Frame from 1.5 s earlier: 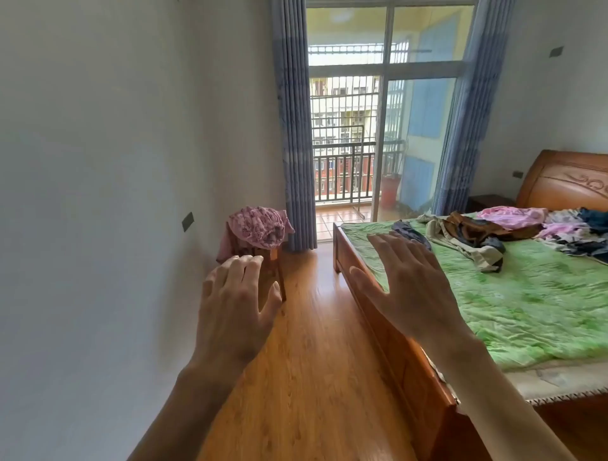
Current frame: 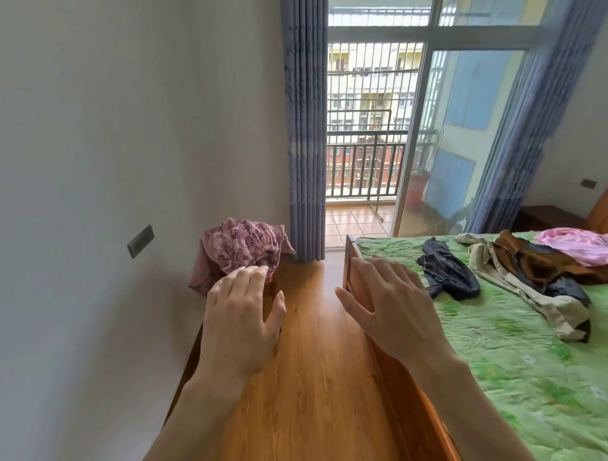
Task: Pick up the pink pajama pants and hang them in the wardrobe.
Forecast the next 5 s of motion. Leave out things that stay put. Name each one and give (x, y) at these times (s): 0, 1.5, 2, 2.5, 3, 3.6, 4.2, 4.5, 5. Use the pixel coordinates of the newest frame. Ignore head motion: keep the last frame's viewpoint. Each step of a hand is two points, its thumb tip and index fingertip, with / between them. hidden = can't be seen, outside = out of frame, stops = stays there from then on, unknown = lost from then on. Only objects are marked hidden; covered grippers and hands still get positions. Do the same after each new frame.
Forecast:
pink floral pajama pants: (243, 244) (243, 244) (243, 244) (244, 246) (244, 247) (246, 238) (248, 208) (246, 194) (244, 184)
left hand: (280, 293)/(266, 273) (261, 217)/(253, 215) (252, 238)/(243, 236) (249, 270)/(237, 255) (248, 264)/(239, 251) (243, 229)/(240, 234) (232, 201)/(228, 197) (232, 180)/(223, 172) (222, 167)/(214, 160)
right hand: (341, 289)/(356, 265) (283, 209)/(286, 198) (274, 230)/(275, 215) (265, 243)/(270, 228) (262, 243)/(269, 232) (274, 238)/(268, 226) (268, 175)/(264, 175) (260, 165)/(256, 161) (260, 153)/(261, 149)

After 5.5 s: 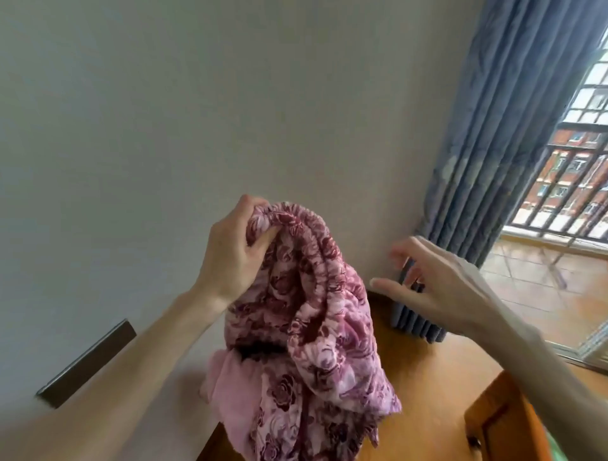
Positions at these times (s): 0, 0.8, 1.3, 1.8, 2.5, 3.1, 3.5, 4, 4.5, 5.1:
pink floral pajama pants: (309, 299) (372, 255) (511, 251) outside hidden hidden hidden hidden hidden hidden
left hand: (279, 227)/(266, 212) (354, 156)/(337, 138) (480, 88)/(460, 66) outside unknown
right hand: (376, 282)/(390, 259) (462, 251)/(490, 228) outside outside unknown

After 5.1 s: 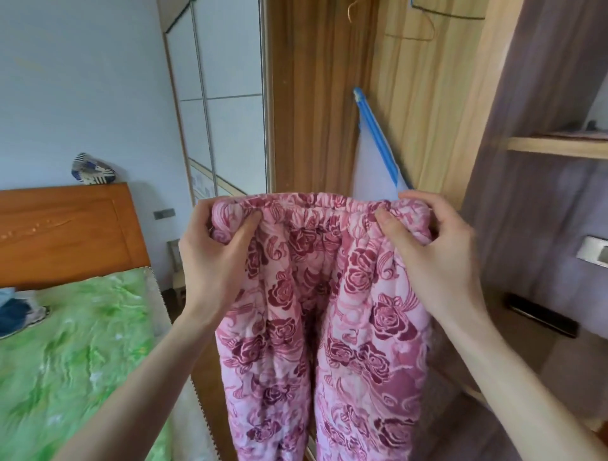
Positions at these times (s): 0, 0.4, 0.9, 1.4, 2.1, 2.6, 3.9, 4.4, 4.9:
pink floral pajama pants: (321, 323) (350, 279) (338, 249) (314, 184) (334, 159) (331, 132) (327, 136) (327, 141) (316, 156)
orange wire hanger: (394, 21) (394, 21) (394, 21) (394, 21) (394, 21) (394, 21) (390, 15) (378, 50) (365, 94)
left hand: (254, 212)/(239, 208) (295, 213)/(282, 208) (288, 193)/(280, 189) (279, 148)/(272, 143) (307, 118)/(302, 113) (310, 88)/(310, 84) (320, 85)/(319, 82) (319, 96)/(317, 92) (312, 113)/(312, 107)
right hand: (385, 211)/(400, 195) (382, 203)/(391, 192) (367, 185)/(375, 181) (350, 142)/(355, 141) (376, 119)/(383, 118) (366, 70)/(369, 75) (388, 4)/(391, 5) (367, 60)/(373, 57) (351, 66)/(358, 96)

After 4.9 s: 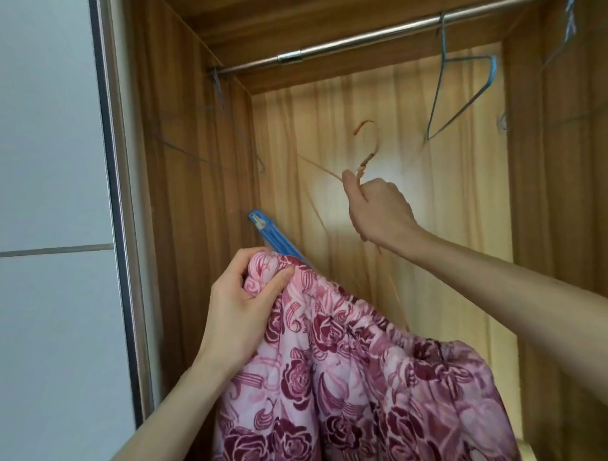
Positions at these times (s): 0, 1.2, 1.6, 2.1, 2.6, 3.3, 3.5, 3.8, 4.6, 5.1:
pink floral pajama pants: (351, 380) (360, 424) (356, 433) hidden hidden (404, 429) (408, 383) (388, 289) (349, 223) (317, 200)
orange wire hanger: (353, 219) (364, 170) (375, 273) hidden hidden (359, 278) (357, 228) (324, 124) (292, 72) (272, 75)
left hand: (289, 269)/(280, 255) (298, 296)/(286, 279) (284, 295)/(275, 283) unknown
right hand: (347, 173)/(359, 224) (403, 151)/(397, 188) (397, 269)/(403, 304) unknown

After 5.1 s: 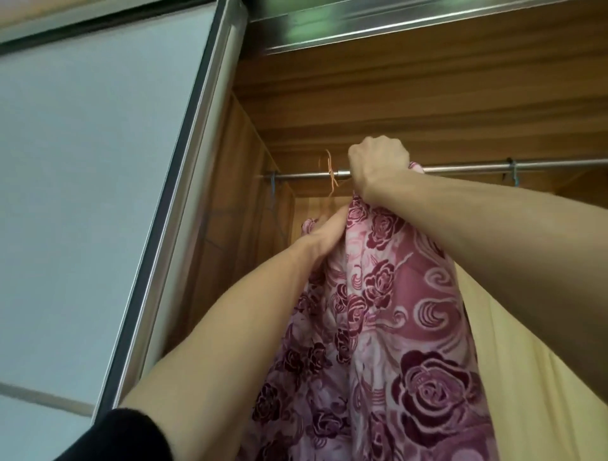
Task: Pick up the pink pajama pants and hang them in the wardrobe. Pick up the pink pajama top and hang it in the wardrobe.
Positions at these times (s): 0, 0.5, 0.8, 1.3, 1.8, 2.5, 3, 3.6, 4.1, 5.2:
pink floral pajama pants: (371, 337) (349, 351) (338, 358) (312, 423) (310, 451) outside outside hidden hidden hidden
orange wire hanger: (333, 190) (322, 211) (323, 209) (333, 197) (347, 211) hidden hidden hidden hidden hidden
left hand: (362, 190)/(353, 208) (337, 219)/(335, 241) (329, 206)/(332, 220) (327, 216)/(328, 187) (335, 257)/(315, 216) outside unknown
right hand: (374, 169)/(370, 166) (342, 204)/(343, 191) (340, 197)/(341, 206) (328, 227)/(319, 201) (322, 277)/(323, 237) outside unknown

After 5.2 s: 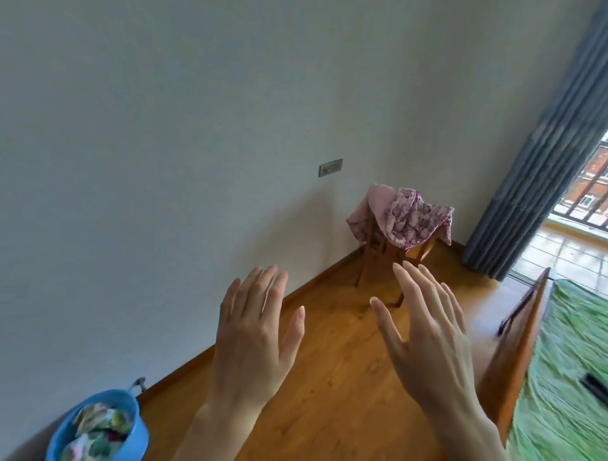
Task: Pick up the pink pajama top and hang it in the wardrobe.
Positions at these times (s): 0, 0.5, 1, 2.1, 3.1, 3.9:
pink floral pajama top with plain lining: (401, 217) (401, 217) (401, 217) (399, 213) (402, 223) (410, 190)
left hand: (302, 307)/(284, 276) (377, 233)/(367, 218) (403, 193)/(395, 184) (392, 173)/(391, 173) (408, 182)/(414, 172) (434, 130)/(432, 130)
right hand: (375, 302)/(399, 268) (420, 250)/(443, 236) (436, 206)/(451, 199) (403, 180)/(419, 183) (422, 173)/(418, 171) (429, 139)/(440, 132)

